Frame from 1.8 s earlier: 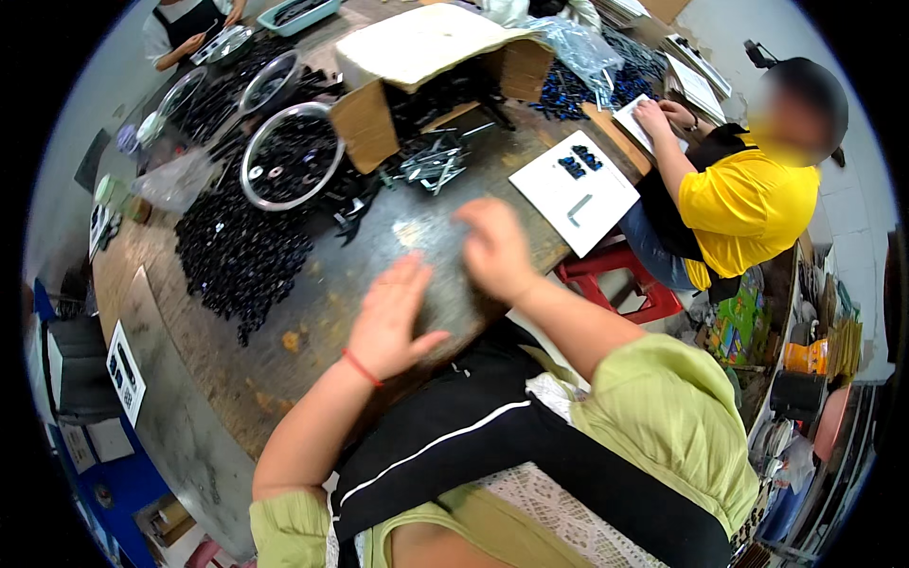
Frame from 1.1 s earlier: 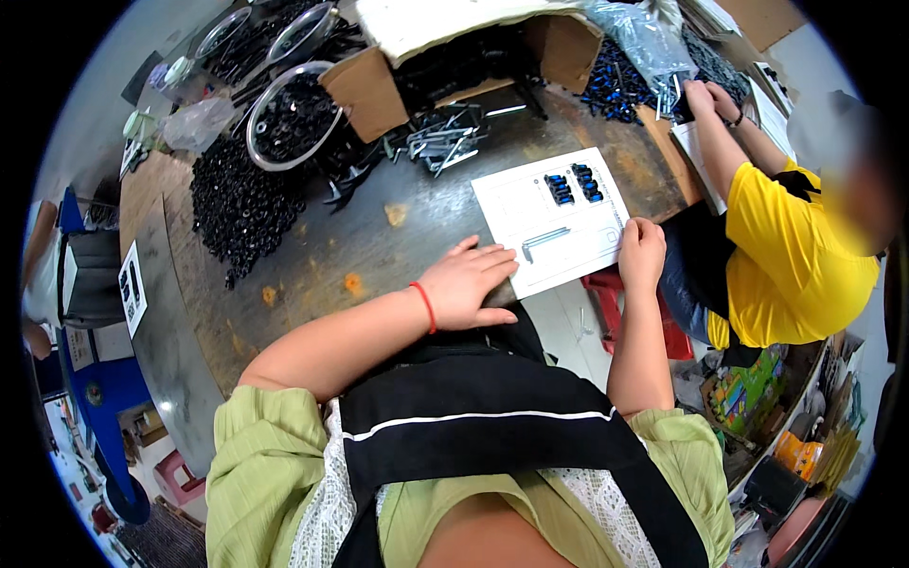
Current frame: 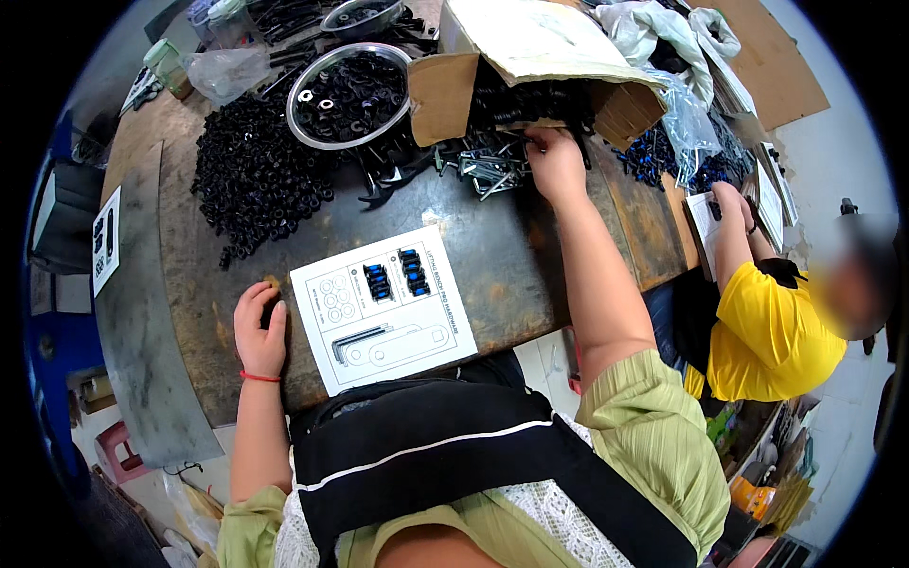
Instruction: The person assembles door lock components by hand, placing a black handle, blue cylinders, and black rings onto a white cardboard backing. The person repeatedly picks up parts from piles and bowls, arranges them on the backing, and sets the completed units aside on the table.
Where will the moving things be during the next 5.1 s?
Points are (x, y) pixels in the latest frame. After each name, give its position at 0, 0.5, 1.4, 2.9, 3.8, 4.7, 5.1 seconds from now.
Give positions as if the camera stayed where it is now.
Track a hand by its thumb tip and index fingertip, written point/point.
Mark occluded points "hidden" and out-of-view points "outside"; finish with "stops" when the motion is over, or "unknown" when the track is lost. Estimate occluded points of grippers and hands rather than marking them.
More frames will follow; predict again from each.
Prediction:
flat black handle plates: hidden hidden hidden (414, 386) (392, 345) stops
left hand: (278, 308)/(272, 295) (278, 309)/(271, 297) (302, 293)/(312, 277) (402, 397)/(395, 404) (368, 372)/(354, 353) (277, 297)/(272, 292) (275, 295)/(271, 291)
right hand: (530, 141)/(530, 133) (537, 123)/(535, 103) (541, 156)/(541, 144) (436, 387)/(409, 367) (427, 350)/(416, 326) (468, 229)/(472, 230) (465, 229)/(471, 232)

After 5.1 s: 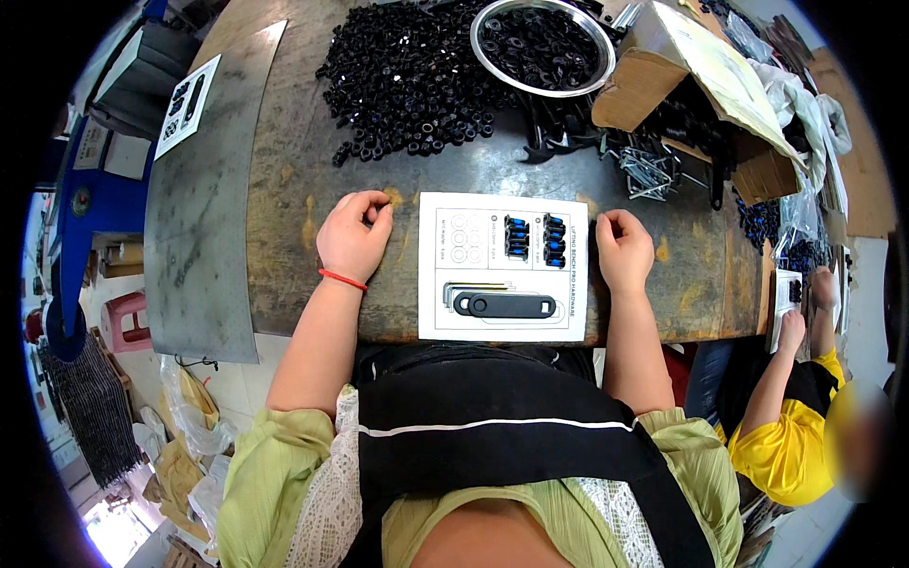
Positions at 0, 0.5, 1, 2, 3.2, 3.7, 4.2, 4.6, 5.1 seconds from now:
small bunch of black washers: hidden hidden hidden hidden hidden (542, 39) (465, 217) (464, 222) (465, 225)
left hand: (385, 209)/(381, 203) (384, 207)/(379, 201) (382, 207)/(377, 200) (380, 222)/(374, 209) (404, 189)/(401, 190) (405, 187)/(401, 188) (431, 229)/(428, 216) (453, 220)/(445, 210) (456, 234)/(455, 221)
right hand: (602, 218)/(604, 222) (605, 220)/(603, 215) (614, 223)/(612, 219) (622, 227)/(620, 220) (522, 53)/(521, 43) (535, 36)/(540, 36) (470, 210)/(475, 206) (487, 223)/(489, 221) (481, 229)/(476, 213)

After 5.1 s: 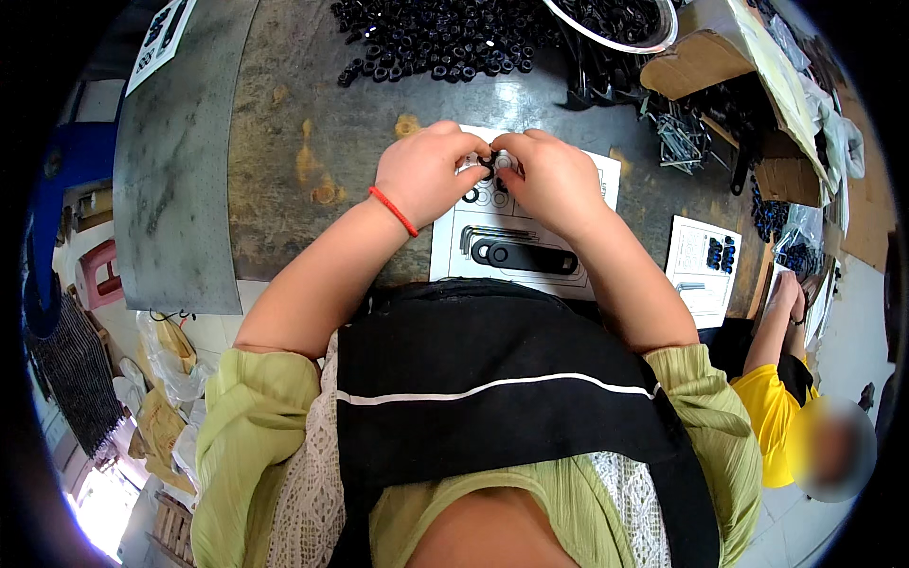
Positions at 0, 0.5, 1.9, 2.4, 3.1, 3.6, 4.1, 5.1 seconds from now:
white backing card with bolts and hex keys: (520, 220) (520, 220) (520, 220) (520, 220) (521, 215) (497, 206) (356, 215) (193, 219)
flat black handle plates: (524, 257) (524, 257) (524, 257) (524, 257) (521, 257) (504, 251) (360, 256) (205, 239)
small bunch of black washers: (490, 165) (492, 173) (491, 170) (491, 170) (488, 170) (466, 177) (304, 184) (157, 231)
single black washer: hidden hidden (621, 34) (503, 207) (495, 198) (477, 192) (325, 200) (188, 227)
left hand: (478, 173)/(478, 158) (478, 175)/(481, 161) (470, 205)/(461, 196) (471, 207)/(462, 195) (453, 257)/(438, 189) (415, 227)/(405, 180) (270, 232)/(271, 203) (194, 264)/(176, 255)
right hand: (507, 171)/(502, 153) (508, 176)/(511, 172) (615, 25)/(619, 24) (512, 213)/(522, 213) (599, 248)/(621, 210) (579, 273)/(594, 212) (494, 255)/(467, 175) (271, 151)/(254, 120)

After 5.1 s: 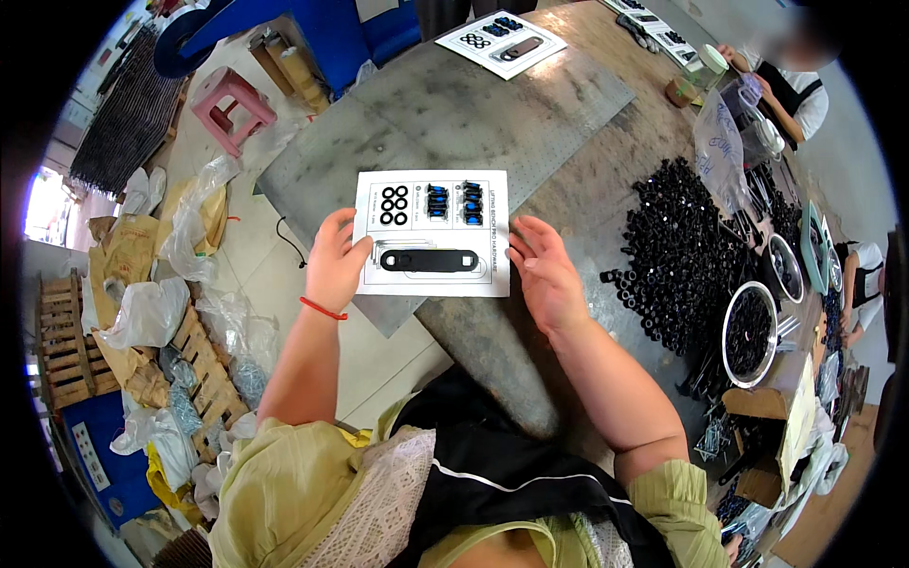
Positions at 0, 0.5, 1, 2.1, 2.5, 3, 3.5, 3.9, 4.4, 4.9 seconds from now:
white backing card with bolts and hex keys: (432, 233) (429, 228) (441, 168) (424, 109) (419, 93) (401, 87) (419, 88) (429, 92) stops
white backing card with bolts and hex keys: (692, 517) (692, 517) (692, 517) (692, 517) (692, 517) (692, 517) (692, 517) (666, 524) (663, 522) (641, 477)
flat black handle plates: (429, 260) (429, 257) (451, 185) (439, 118) (436, 100) (416, 93) (432, 95) (449, 100) stops
small bunch of black washers: (395, 199) (388, 200) (395, 155) (384, 108) (382, 95) (371, 90) (391, 89) (397, 95) stops
single black washer: (401, 219) (396, 218) (408, 165) (399, 114) (396, 99) hidden hidden hidden hidden hidden
left hand: (366, 243)/(352, 213) (361, 286)/(352, 216) (403, 228)/(364, 179) unknown
right hand: (528, 264)/(524, 218) (530, 289)/(533, 254) (529, 288)/(529, 260) (529, 290)/(525, 267) (526, 292)/(522, 269) (501, 279)/(499, 259) (550, 341)/(553, 322) (674, 524)/(683, 529) (661, 539)/(657, 542) (646, 504)/(640, 508)

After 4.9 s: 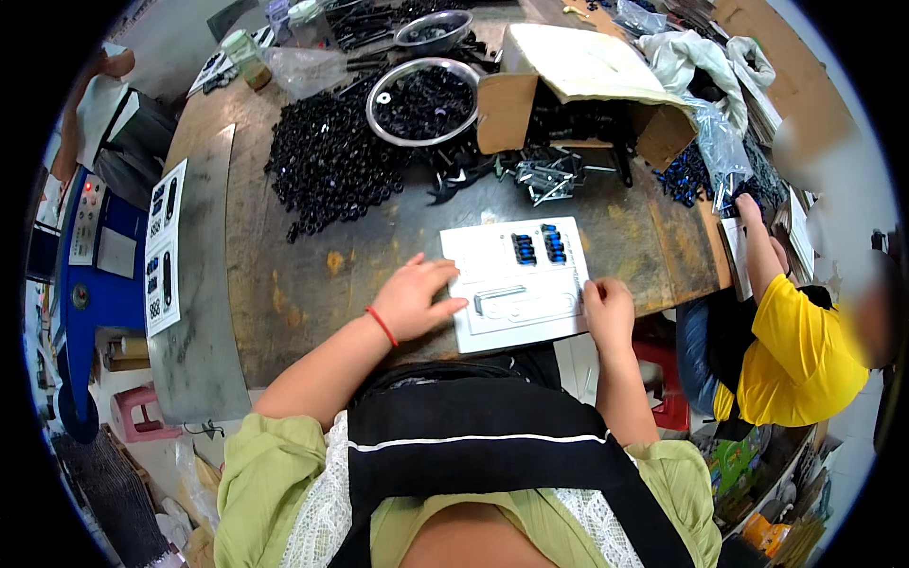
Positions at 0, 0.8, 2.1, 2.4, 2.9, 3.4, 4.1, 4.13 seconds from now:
white backing card with bolts and hex keys: (517, 283) (396, 303) stops
small bunch of black washers: hidden hidden (436, 96) (356, 244) (362, 256) (367, 269) stops
left hand: (460, 304)/(455, 273) (306, 288)/(307, 279) (306, 265)/(306, 261) (318, 268)/(315, 257) (357, 266)/(353, 257) (354, 269)/(356, 257) (350, 275)/(347, 269) (351, 275)/(347, 271)
right hand: (588, 284)/(593, 291) (476, 297)/(483, 296) (433, 98)/(434, 94) (358, 233)/(357, 230) (372, 249)/(374, 248) (375, 269)/(374, 262) stops

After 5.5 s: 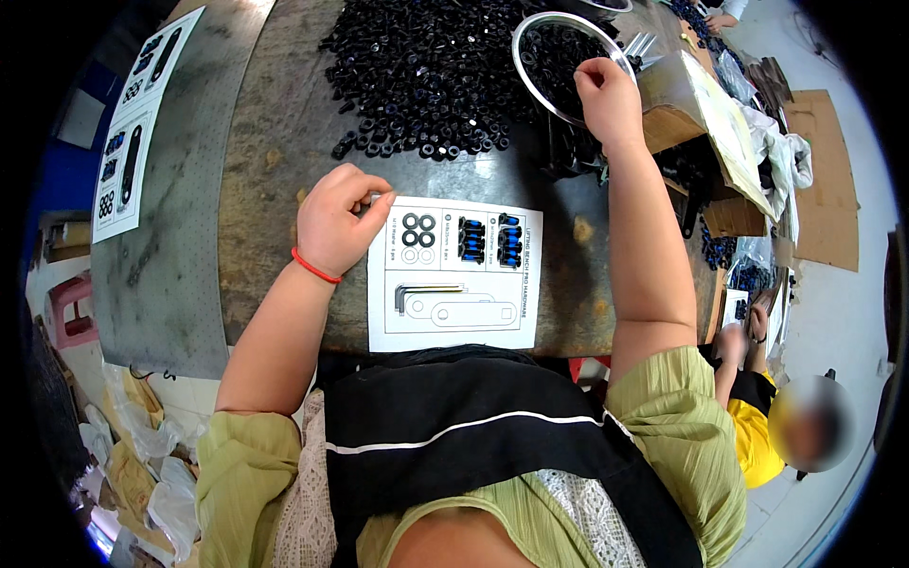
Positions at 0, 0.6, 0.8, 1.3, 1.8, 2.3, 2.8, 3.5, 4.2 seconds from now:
flat black handle plates: hidden hidden hidden hidden hidden hidden (663, 181) (495, 280) (471, 310)
pair of black washers: (582, 77) (413, 262) (420, 261) (419, 258) stops
left hand: (388, 199)/(383, 196) (385, 286)/(389, 262) (401, 300)/(407, 273) (404, 295)/(406, 262) (386, 287)/(387, 248) (375, 276)/(373, 241) (371, 273)/(370, 239) (494, 276)/(504, 258) (463, 297)/(474, 279)
right hand: (579, 73)/(579, 72) (424, 264)/(426, 257) (439, 265)/(440, 254) (436, 298)/(437, 267) (515, 236)/(522, 210) (658, 166)/(661, 163) (671, 179)/(676, 179) (544, 298)/(530, 296) (520, 333)/(509, 316)

